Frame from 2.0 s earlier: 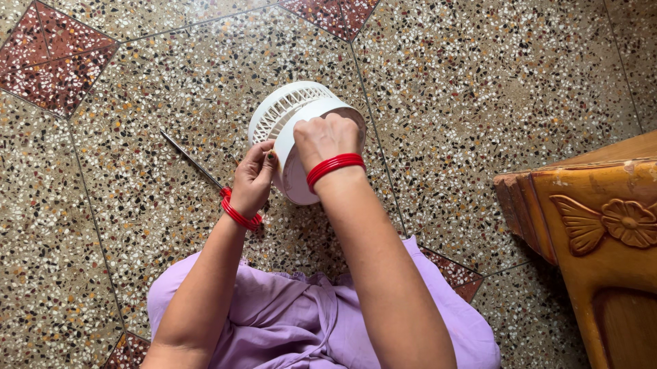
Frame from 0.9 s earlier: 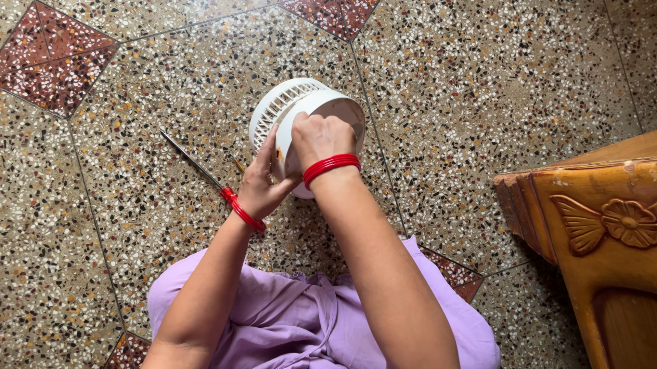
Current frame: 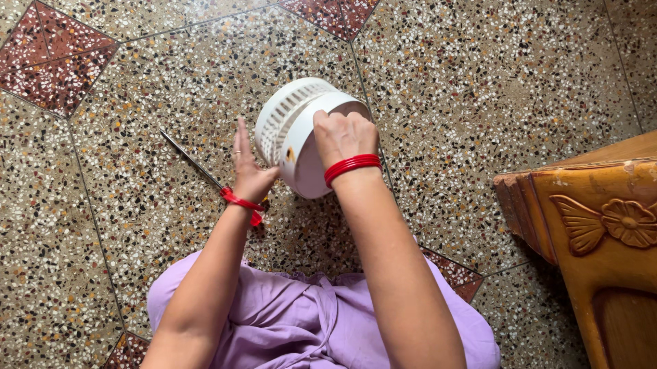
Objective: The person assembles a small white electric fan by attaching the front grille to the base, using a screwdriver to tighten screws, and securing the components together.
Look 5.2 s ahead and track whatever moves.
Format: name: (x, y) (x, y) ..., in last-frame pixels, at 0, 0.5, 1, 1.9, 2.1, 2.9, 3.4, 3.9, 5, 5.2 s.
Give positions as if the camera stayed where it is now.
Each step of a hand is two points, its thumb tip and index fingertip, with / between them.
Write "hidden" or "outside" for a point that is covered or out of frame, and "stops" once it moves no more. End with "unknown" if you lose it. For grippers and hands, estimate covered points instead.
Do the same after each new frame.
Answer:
small white folding fan: (311, 136) (307, 147) (297, 140) (277, 131) (278, 120) (306, 128) (329, 144) (324, 146) (330, 162) (331, 162)
left hand: (288, 167)/(237, 117) (296, 168)/(268, 118) (285, 161)/(253, 128) (258, 152)/(215, 121) (259, 145)/(212, 123) (273, 156)/(257, 141) (267, 151)/(287, 152) (288, 161)/(271, 135) (294, 193)/(276, 158) (295, 194)/(277, 159)
right hand: (329, 125)/(328, 126) (329, 140)/(330, 147) (358, 106)/(354, 109) (329, 160)/(352, 135) (339, 157)/(358, 142) (319, 162)/(317, 139) (283, 165)/(288, 160) (307, 170)/(320, 162) (342, 189)/(363, 166) (342, 192)/(366, 170)

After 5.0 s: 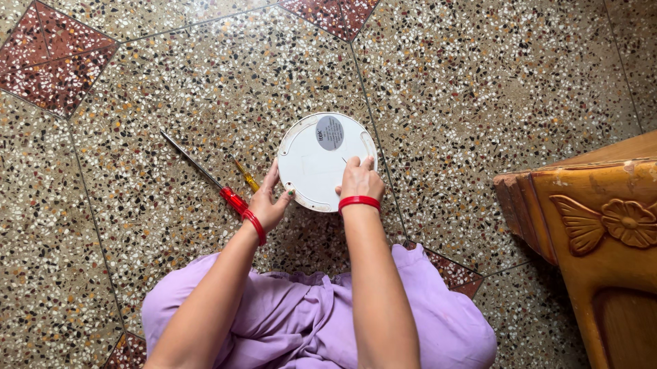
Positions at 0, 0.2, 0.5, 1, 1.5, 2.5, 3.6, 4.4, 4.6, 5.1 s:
small white folding fan: (327, 162) (328, 162) (330, 160) (330, 160) (329, 161) (335, 145) stops
small yellow-handled screwdriver: (347, 163) (349, 164) (356, 165) (401, 172) (383, 176) (345, 185) hidden hidden hidden hidden
left hand: (291, 193)/(273, 158) (293, 194)/(274, 159) (293, 191)/(278, 155) (293, 190)/(280, 161) (295, 193)/(273, 150) (299, 183)/(282, 149) (299, 181)/(285, 148) (291, 182)/(286, 147) (290, 185)/(286, 146) (290, 192)/(284, 146)
right hand: (340, 189)/(360, 166) (339, 191)/(363, 170) (345, 189)/(367, 171) (391, 164)/(395, 165) (350, 182)/(351, 181) (353, 189)/(348, 185) (319, 188)/(319, 189) (325, 204)/(326, 198) (325, 207)/(326, 194) (329, 196)/(328, 197)

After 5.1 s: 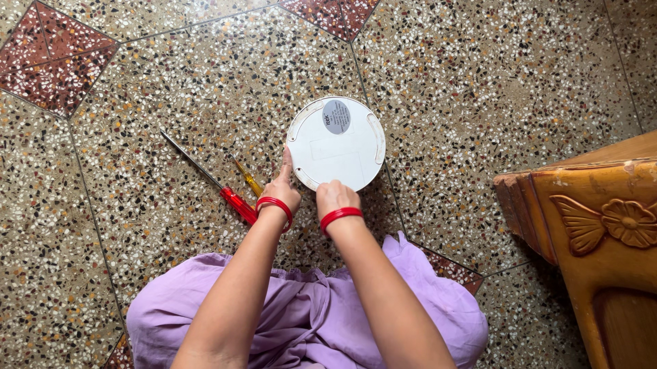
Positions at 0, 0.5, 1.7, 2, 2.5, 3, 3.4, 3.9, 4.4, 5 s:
yellow-handled screwdriver: (249, 180) (249, 180) (249, 180) (249, 180) (249, 180) (249, 180) (247, 175) (281, 200) stops
small yellow-handled screwdriver: hidden hidden hidden (365, 159) hidden hidden hidden (335, 173) hidden hidden
left hand: (290, 192)/(284, 146) (291, 192)/(285, 146) (313, 180)/(292, 162) (299, 182)/(295, 176) (237, 197)/(218, 196) (247, 188)/(234, 175) (261, 184)/(234, 170) (296, 182)/(271, 153) (308, 192)/(285, 172) (316, 199)/(285, 167)
right hand: (330, 196)/(328, 198) (331, 199)/(329, 200) (354, 187)/(349, 181) (369, 173)/(368, 160) (340, 184)/(328, 171) (272, 192)/(271, 184) (269, 195)/(269, 186) (341, 179)/(344, 182) (343, 199)/(340, 204) (313, 207)/(319, 211)

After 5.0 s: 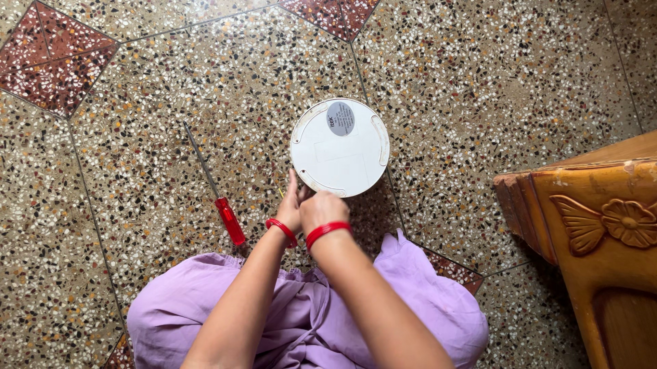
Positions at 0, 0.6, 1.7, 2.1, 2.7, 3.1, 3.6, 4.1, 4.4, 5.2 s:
left hand: (317, 199)/(287, 168) (321, 203)/(288, 167) (313, 197)/(287, 161) (308, 194)/(286, 163) (311, 195)/(286, 161) (306, 198)/(287, 162) (306, 200)/(299, 198) (304, 177)/(310, 185) (305, 183)/(312, 192) (308, 186)/(276, 161)
right hand: (315, 207)/(320, 211) (327, 199)/(327, 187) (337, 203)/(337, 205) (315, 202)/(321, 198) (313, 194)/(318, 182) (304, 186)/(312, 181) (296, 168)/(299, 164) (285, 192)/(299, 187) (292, 194)/(304, 193) (305, 192)/(309, 181)

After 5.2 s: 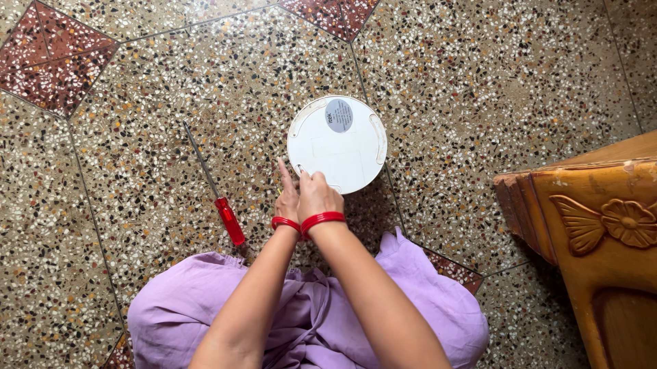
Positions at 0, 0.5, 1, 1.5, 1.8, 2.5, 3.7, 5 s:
small white folding fan: (337, 145) (292, 152) (282, 165) (275, 162) (239, 159) (267, 153) (280, 155) (278, 157)
small yellow-handled screwdriver: (303, 173) (317, 156) (334, 164) (312, 167) (265, 181) (266, 198) hidden (272, 210)
left hand: (307, 186)/(275, 161) (308, 179)/(273, 128) (307, 182)/(291, 152) (290, 206)/(285, 141) (227, 176)/(189, 140) (238, 189)/(214, 157) (248, 189)/(235, 161) (244, 189)/(238, 172)
right hand: (305, 192)/(308, 181) (316, 166)/(315, 148) (339, 175)/(336, 159) (318, 181)/(312, 163) (279, 195)/(268, 179) (284, 211)/(270, 199) (287, 198)/(284, 200) (264, 225)/(276, 209)

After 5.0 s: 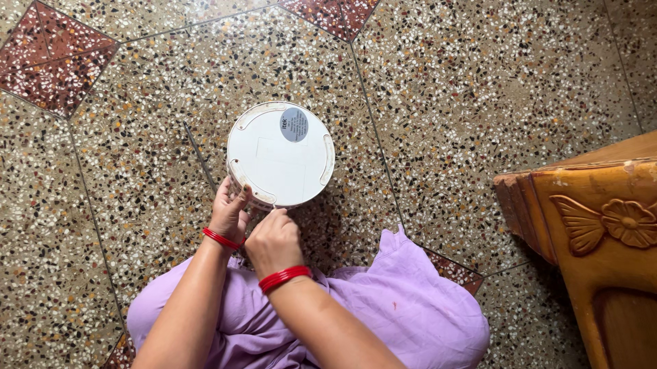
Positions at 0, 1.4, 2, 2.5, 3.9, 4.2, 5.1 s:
small white folding fan: (280, 156) (286, 165) (290, 179) (308, 156) (283, 171) stops
small yellow-handled screwdriver: (274, 209) hidden (322, 163) (357, 138) (280, 149) (280, 148) hidden
left hand: (247, 188)/(240, 171) (260, 204)/(241, 162) (274, 204)/(238, 148) (308, 186)/(244, 127) (252, 188)/(238, 143) (253, 187)/(239, 143) (265, 199)/(251, 152)
right hand: (266, 224)/(279, 208) (308, 179)/(313, 162) (324, 171)/(311, 143) (355, 149)/(352, 121) (301, 169)/(286, 149) (294, 169)/(284, 150) (298, 163)/(296, 157)

